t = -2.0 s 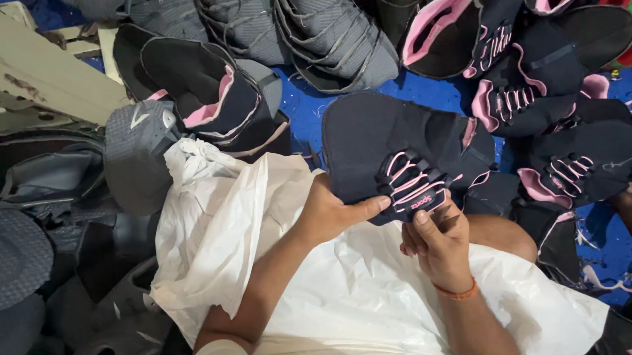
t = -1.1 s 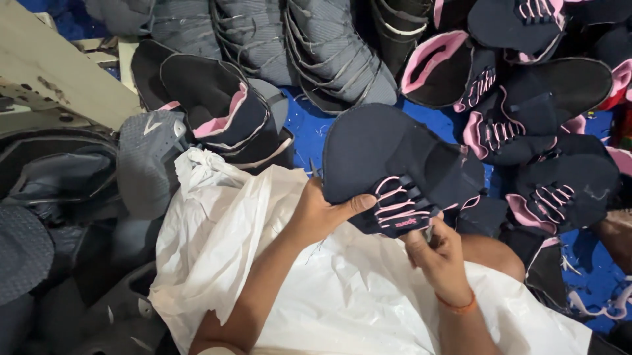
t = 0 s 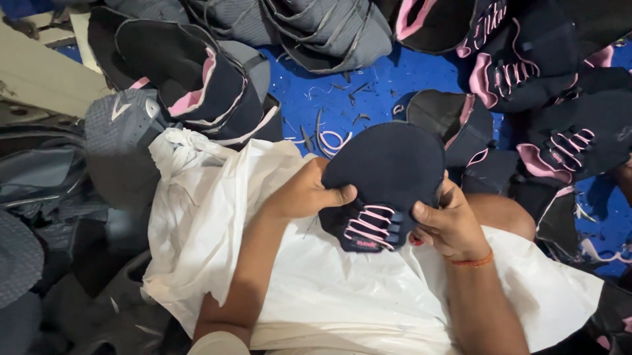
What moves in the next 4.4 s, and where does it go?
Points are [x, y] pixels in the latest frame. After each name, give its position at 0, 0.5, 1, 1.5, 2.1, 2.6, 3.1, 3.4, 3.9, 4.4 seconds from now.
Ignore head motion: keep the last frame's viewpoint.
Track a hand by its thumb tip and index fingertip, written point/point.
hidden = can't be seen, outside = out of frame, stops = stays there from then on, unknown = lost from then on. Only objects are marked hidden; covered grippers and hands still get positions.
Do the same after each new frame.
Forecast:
navy shoe upper with pink laces: [381, 185] [385, 175] [397, 156] [403, 157] [430, 128] [368, 100] [397, 108] [399, 105] [401, 108] [408, 115]
red-handled thread snips: [419, 237] [437, 181] [453, 175] [464, 179] [446, 191] [433, 163] [401, 180] [397, 182] [399, 179] [401, 178]
left hand: [357, 195]/[365, 180] [362, 151]/[368, 142] [354, 144]/[365, 145] [360, 152]/[368, 143] [360, 158]/[367, 130] [345, 145]/[351, 116] [371, 158]/[371, 133] [374, 161]/[378, 135] [376, 163]/[383, 138] [376, 167]/[381, 141]
right hand: [415, 205]/[410, 180] [430, 173]/[422, 167] [444, 162]/[449, 165] [450, 165]/[447, 144] [449, 160]/[452, 165] [423, 175]/[437, 144] [390, 190]/[406, 167] [384, 190]/[398, 173] [387, 189]/[400, 172] [391, 187]/[410, 171]

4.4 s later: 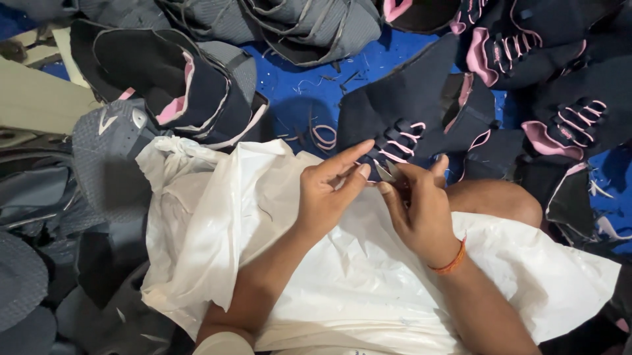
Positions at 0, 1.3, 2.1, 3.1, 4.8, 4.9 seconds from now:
navy shoe upper with pink laces: [395, 113] [390, 120] [403, 132] [419, 168] hidden hidden
red-handled thread snips: [393, 177] [384, 181] [379, 184] hidden [552, 85] [568, 91]
left hand: [367, 169]/[370, 142] [366, 169]/[364, 162] [359, 170]/[356, 167] [357, 147]/[362, 139] unknown
right hand: [384, 187]/[401, 170] [375, 193]/[388, 170] [376, 197]/[391, 179] [437, 182]/[444, 159] [525, 83]/[494, 81] [516, 89]/[496, 88]

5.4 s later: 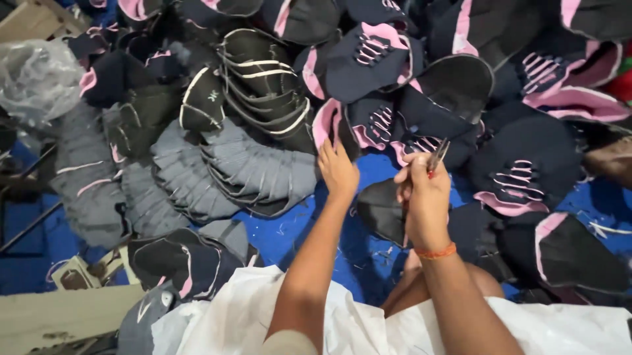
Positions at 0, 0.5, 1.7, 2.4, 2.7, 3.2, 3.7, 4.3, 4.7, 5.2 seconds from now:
navy shoe upper with pink laces: [334, 126] [302, 209] [247, 248] [215, 249] [220, 248] [199, 262] [181, 266] [189, 262] stops
red-handled thread snips: [436, 161] [380, 183] [385, 199] [354, 239] [369, 230] [346, 247] [321, 265] [323, 266] stops
left hand: [352, 160]/[334, 140] [281, 195]/[281, 179] [321, 274]/[312, 249] [307, 258]/[295, 238] [308, 261]/[299, 241] [304, 265]/[296, 251] [296, 268]/[293, 257] [302, 273]/[300, 263] [305, 273]/[302, 266] [303, 273]/[301, 261]
right hand: [421, 157]/[408, 159] [361, 200]/[357, 174] [361, 211]/[366, 197] [331, 253]/[332, 225] [339, 252]/[344, 237] [334, 264]/[343, 252] [326, 275]/[323, 254] [330, 276]/[327, 258] stops

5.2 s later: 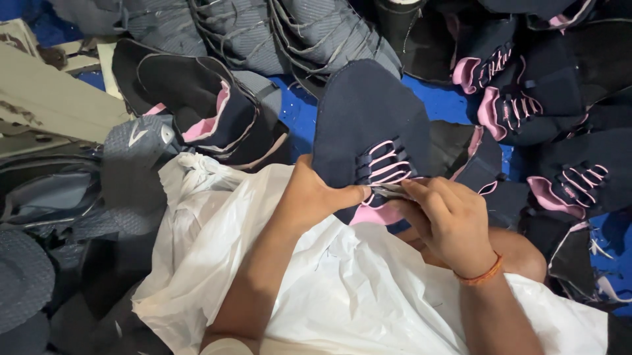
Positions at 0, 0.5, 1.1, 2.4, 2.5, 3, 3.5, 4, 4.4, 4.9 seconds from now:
navy shoe upper with pink laces: [372, 138] [370, 143] [370, 140] [378, 147] [377, 144] [366, 134] [367, 112] [389, 125] [462, 103] [521, 77]
red-handled thread snips: [397, 192] [398, 197] [399, 201] [397, 212] [399, 209] [440, 194] [455, 170] [468, 161] [541, 149] outside
white plastic sheet: [336, 272] [336, 272] [336, 272] [336, 272] [336, 272] [336, 272] [336, 272] [336, 272] [336, 272] [349, 265]
left hand: [364, 187]/[361, 171] [367, 200]/[366, 158] [366, 190]/[361, 152] [369, 201]/[372, 153] [368, 200]/[371, 154] [360, 195]/[361, 143] [378, 170]/[373, 146] [398, 172]/[393, 140] [418, 270]/[428, 249] [425, 151]/[426, 155]
right hand: [394, 205]/[408, 184] [396, 208]/[411, 190] [393, 217]/[413, 194] [396, 224]/[413, 206] [397, 226]/[414, 202] [419, 210]/[436, 190] [435, 164]/[460, 147] [434, 167]/[460, 130] [499, 145]/[529, 125] outside

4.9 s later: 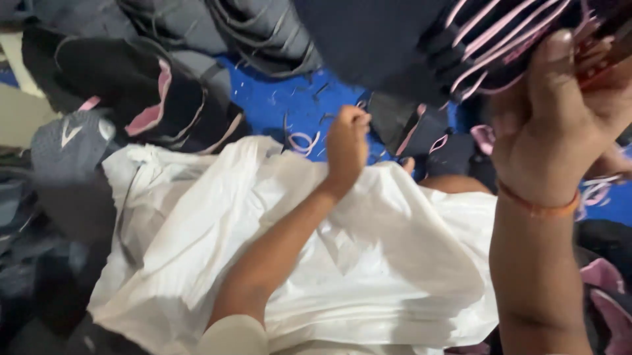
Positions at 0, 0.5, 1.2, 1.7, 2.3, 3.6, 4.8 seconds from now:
navy shoe upper with pink laces: [444, 35] [420, 44] [368, 30] [314, 70] [366, 56] [408, 33] [405, 37]
red-handled thread snips: [597, 61] [589, 84] [591, 49] [538, 66] [590, 69] [484, 69] [476, 74]
white plastic sheet: [316, 247] [305, 240] [318, 229] [317, 242] [322, 229] [324, 221] [330, 229]
left hand: [373, 124]/[375, 128] [448, 175]/[467, 169] [442, 198]/[451, 167] [426, 147]/[428, 118] [349, 157]/[355, 148] [410, 158]/[409, 169] [233, 139]/[237, 132]
right hand: [546, 56]/[565, 42] [518, 79]/[557, 25] [499, 63]/[557, 15] [460, 71]/[505, 28] [510, 71]/[559, 32] [454, 64]/[462, 55] [448, 68]/[452, 65]

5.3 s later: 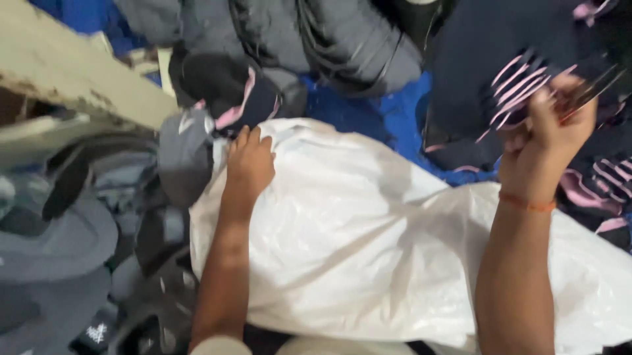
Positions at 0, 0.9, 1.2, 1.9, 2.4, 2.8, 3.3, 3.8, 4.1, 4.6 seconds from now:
navy shoe upper with pink laces: [499, 64] [401, 85] [412, 80] [402, 87] [388, 104] [395, 97] [383, 114] [393, 107] [396, 100] [405, 96]
red-handled thread snips: [585, 99] [469, 126] [479, 117] [451, 134] [433, 150] [445, 137] [432, 144] [445, 140] [455, 135] [450, 136]
white plastic sheet: [380, 237] [404, 203] stops
left hand: [272, 151]/[268, 133] [370, 91]/[369, 69] [381, 95]/[356, 82] [409, 117]/[410, 108] [392, 117]/[392, 102] [400, 118]/[405, 103] [391, 106]/[387, 102] [397, 117]/[392, 109] [411, 130]/[403, 114] [389, 122]/[383, 120]
right hand: [543, 88]/[556, 86] [441, 134]/[458, 93] [450, 120]/[463, 87] [422, 132]/[436, 105] [408, 144]/[414, 124] [419, 137]/[425, 117] [412, 141]/[418, 117] [419, 138]/[424, 117] [431, 131]/[439, 112] [429, 132]/[438, 110]

